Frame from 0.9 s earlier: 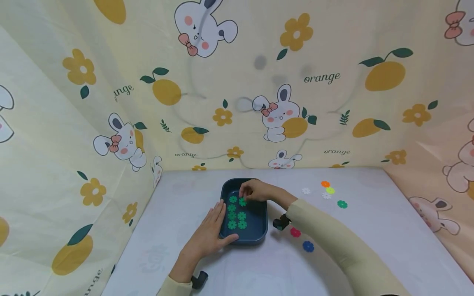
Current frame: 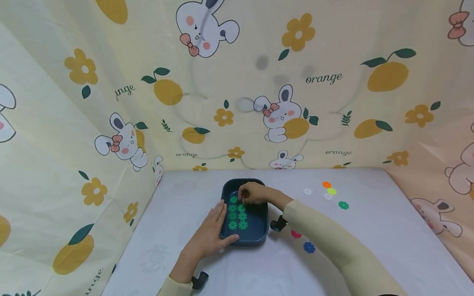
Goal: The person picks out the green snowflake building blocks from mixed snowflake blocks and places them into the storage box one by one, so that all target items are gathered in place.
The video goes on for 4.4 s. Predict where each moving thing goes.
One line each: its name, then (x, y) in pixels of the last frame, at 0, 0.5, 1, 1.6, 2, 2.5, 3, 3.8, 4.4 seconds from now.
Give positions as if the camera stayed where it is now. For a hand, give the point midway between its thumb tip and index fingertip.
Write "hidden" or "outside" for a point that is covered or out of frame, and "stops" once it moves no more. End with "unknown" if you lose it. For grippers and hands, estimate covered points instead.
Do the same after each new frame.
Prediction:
green snowflake block: (344, 206) (344, 206) (344, 206) (344, 206) (343, 204) (337, 205) (302, 197) (257, 192) (245, 196)
right hand: (246, 200) (263, 193) (301, 194) (339, 200) (349, 205) (342, 203) (307, 195) (262, 189) (249, 193)

